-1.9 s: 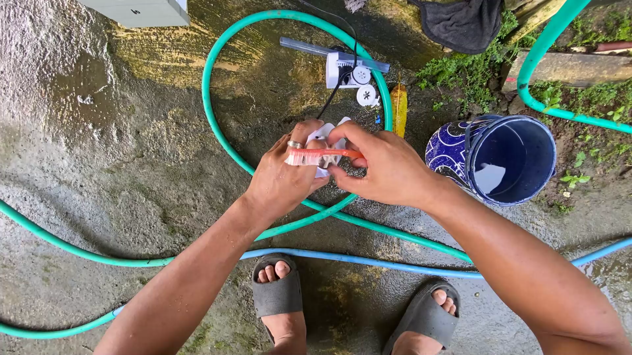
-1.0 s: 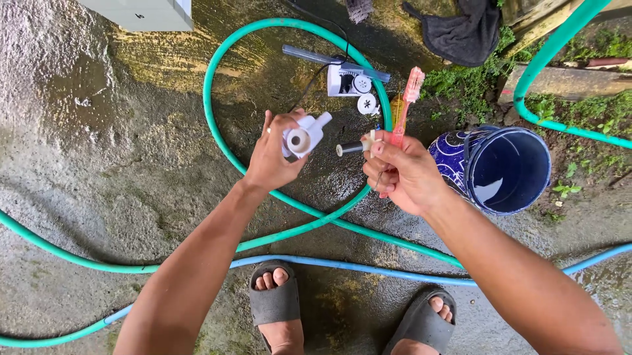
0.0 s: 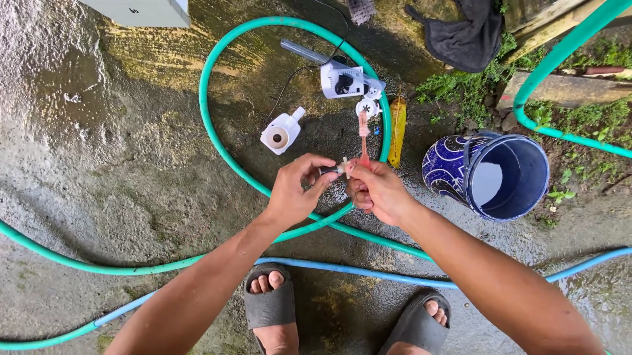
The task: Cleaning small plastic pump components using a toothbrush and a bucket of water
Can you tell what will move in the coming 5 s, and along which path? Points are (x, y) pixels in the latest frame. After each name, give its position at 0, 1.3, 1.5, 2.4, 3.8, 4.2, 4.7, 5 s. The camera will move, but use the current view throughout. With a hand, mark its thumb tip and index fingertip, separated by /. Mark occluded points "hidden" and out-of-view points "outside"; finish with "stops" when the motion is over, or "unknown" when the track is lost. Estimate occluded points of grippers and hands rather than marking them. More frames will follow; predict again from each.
red toothbrush: (364, 146) (467, 16) (466, 82) (484, 201) (541, 197) (540, 214) (537, 219) (552, 208)
white-bladed impeller with dark rotor: (336, 169) (314, 174) (338, 164) (452, 178) (483, 174) (494, 190) (496, 191) (492, 180)
left hand: (334, 175)/(333, 164) (307, 163)/(315, 167) (332, 151)/(341, 158) (451, 149)/(481, 175) (480, 164)/(485, 175) (503, 175)/(506, 191) (495, 171)/(500, 186) (481, 174)/(496, 176)
right hand: (347, 168)/(345, 170) (448, 17)/outside (483, 107)/(483, 101) (508, 220)/(496, 216) (561, 219)/(550, 206) (556, 234)/(557, 218) (554, 236)/(559, 226) (560, 228)/(566, 219)

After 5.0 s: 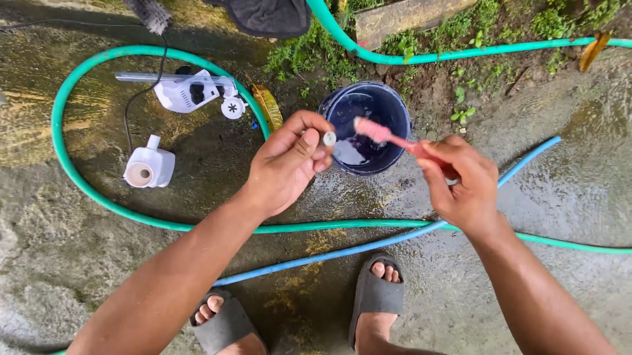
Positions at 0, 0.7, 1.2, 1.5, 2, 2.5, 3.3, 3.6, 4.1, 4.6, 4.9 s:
red toothbrush: (400, 142) (377, 132) (354, 144) (340, 147) (343, 164) (339, 157) (337, 99) (362, 94) (356, 151) (345, 154) (356, 152)
white-bladed impeller with dark rotor: (329, 139) (339, 155) (301, 143) (305, 125) (309, 130) (303, 133) (325, 143) (318, 134) (314, 127) (310, 137) (309, 134)
left hand: (315, 137)/(332, 133) (331, 170)/(331, 159) (312, 150)/(292, 145) (315, 145)/(290, 141) (305, 175)/(310, 167) (301, 157)/(302, 168) (303, 146)/(306, 136) (338, 156)/(347, 132) (310, 146)/(322, 160) (307, 157)/(314, 177) (307, 151)/(315, 173)
right hand: (415, 159)/(414, 149) (395, 141)/(400, 139) (388, 178)/(388, 156) (374, 181)/(365, 162) (378, 192)/(373, 170) (375, 184)/(374, 166) (344, 151)/(341, 132) (346, 147)/(325, 137) (373, 146)/(378, 152) (376, 170)/(365, 159) (391, 172)/(383, 162)

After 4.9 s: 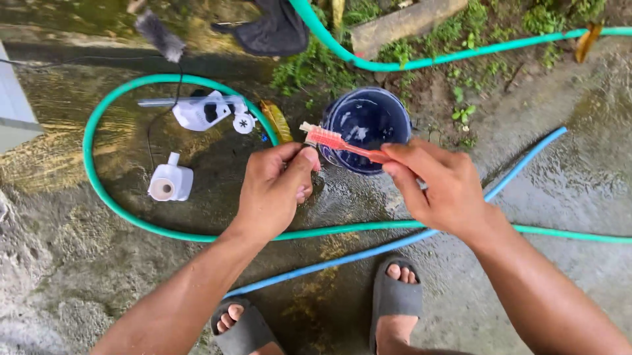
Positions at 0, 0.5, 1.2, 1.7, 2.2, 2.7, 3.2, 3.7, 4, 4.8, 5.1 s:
red toothbrush: (354, 149) (352, 149) (333, 159) (367, 146) (338, 167) (358, 154) (311, 156) (313, 140) (315, 132) (490, 73) (504, 79)
white-bladed impeller with dark rotor: (310, 136) (306, 136) (304, 156) (310, 168) (293, 160) (292, 184) (278, 163) (267, 119) (280, 122) hidden hidden
left hand: (310, 152)/(318, 172) (304, 149)/(313, 168) (307, 169)/(295, 163) (305, 183)/(300, 170) (285, 178)/(297, 176) (280, 198)/(298, 187) (277, 175)/(287, 188) (263, 125)/(278, 146) (275, 126)/(294, 143) (363, 146)/(355, 138) (366, 163)/(363, 145)
right hand: (387, 164)/(379, 156) (382, 161)/(375, 152) (370, 167)/(368, 154) (404, 148)/(392, 140) (374, 169)/(361, 161) (389, 172)/(376, 158) (348, 181)/(340, 156) (343, 163)/(331, 146) (346, 163)/(335, 147) (499, 107)/(490, 91) (513, 109)/(496, 102)

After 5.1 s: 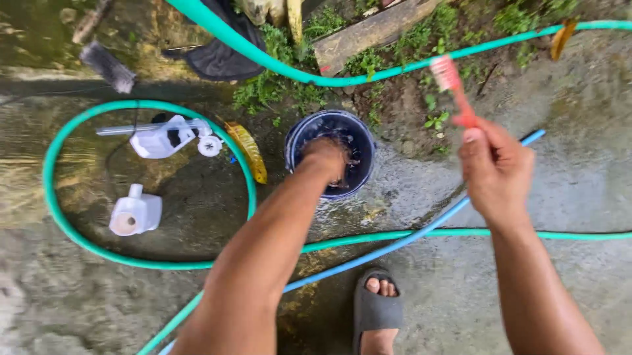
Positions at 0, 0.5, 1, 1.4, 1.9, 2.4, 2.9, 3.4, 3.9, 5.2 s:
red toothbrush: (460, 99) (329, 160) (298, 209) (250, 237) (237, 229) (259, 230) (258, 229) (214, 254) (255, 213) (242, 232)
white-bladed impeller with dark rotor: hidden (270, 217) (199, 228) (150, 240) (173, 233) (130, 235) (131, 222) (145, 221) (155, 222) (181, 220)
left hand: (339, 176)/(337, 156) (273, 218)/(277, 218) (195, 243)/(227, 226) (156, 259)/(192, 231) (185, 246)/(210, 230) (139, 251)/(167, 225) (150, 228)/(150, 208) (151, 230)/(171, 221) (168, 234)/(176, 218) (192, 232)/(180, 232)
right hand: (469, 131)/(455, 121) (335, 169)/(338, 177) (329, 249)/(328, 222) (283, 277)/(284, 248) (269, 265)/(267, 240) (290, 269)/(289, 238) (285, 270)/(287, 243) (247, 286)/(240, 262) (282, 248)/(283, 229) (267, 264)/(265, 247)

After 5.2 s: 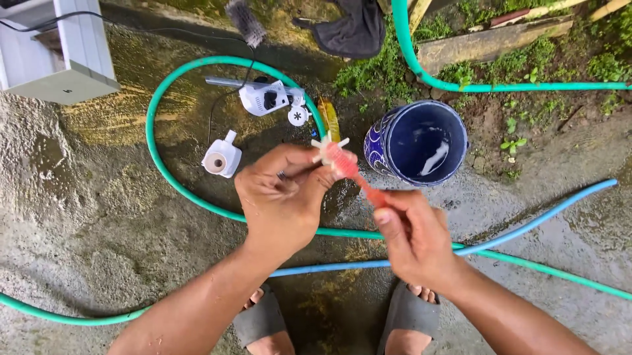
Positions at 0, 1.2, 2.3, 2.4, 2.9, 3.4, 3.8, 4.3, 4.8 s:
red toothbrush: (361, 182) (359, 182) (440, 117) (431, 146) (443, 141) (360, 178) (354, 174) (360, 174) (368, 172)
white-bladed impeller with dark rotor: (329, 152) (326, 149) (325, 135) (325, 132) (319, 146) (321, 150) (330, 151) (329, 153) (333, 149)
left hand: (335, 165)/(324, 163) (330, 167)/(311, 160) (319, 146)/(310, 144) (316, 139)/(317, 141) (320, 154)/(308, 127) (322, 167)/(315, 141) (334, 168)/(322, 152) (326, 164)/(317, 140) (333, 165)/(320, 147)
right hand: (381, 215)/(378, 202) (375, 221)/(374, 208) (459, 153)/(467, 149) (455, 159)/(469, 161) (484, 166)/(479, 161) (387, 219)/(389, 197) (384, 213)/(375, 200) (390, 211)/(396, 189) (400, 213)/(401, 188)

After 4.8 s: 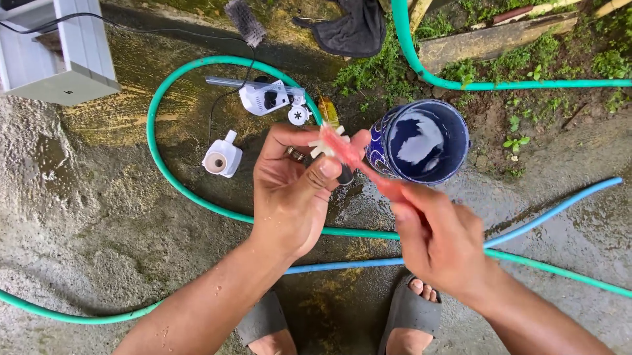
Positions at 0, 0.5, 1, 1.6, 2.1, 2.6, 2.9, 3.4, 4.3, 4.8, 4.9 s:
red toothbrush: (367, 171) (358, 173) (356, 174) (358, 186) (351, 179) (380, 167) (363, 154) (398, 167) (358, 171) (365, 180) (376, 190)
white-bladed impeller with dark rotor: (331, 148) (330, 142) (333, 149) (341, 155) (318, 131) (306, 134) (328, 134) (318, 130) (337, 159) (335, 151) (322, 149)
left hand: (331, 164)/(317, 145) (337, 154)/(314, 149) (335, 165)/(313, 160) (336, 167)/(318, 167) (315, 145)/(298, 142) (295, 142)/(293, 120) (317, 156)/(314, 143) (320, 138)/(314, 134) (331, 187)/(322, 200) (340, 163)/(326, 180) (323, 171)/(309, 180)
right hand: (400, 212)/(401, 187) (388, 212)/(390, 190) (383, 217)/(370, 210) (385, 227)/(377, 210) (377, 216)/(373, 196) (407, 203)/(406, 187) (407, 177)/(403, 162) (420, 194)/(423, 174) (375, 208)/(377, 208) (387, 214)/(387, 217) (400, 222)/(396, 227)

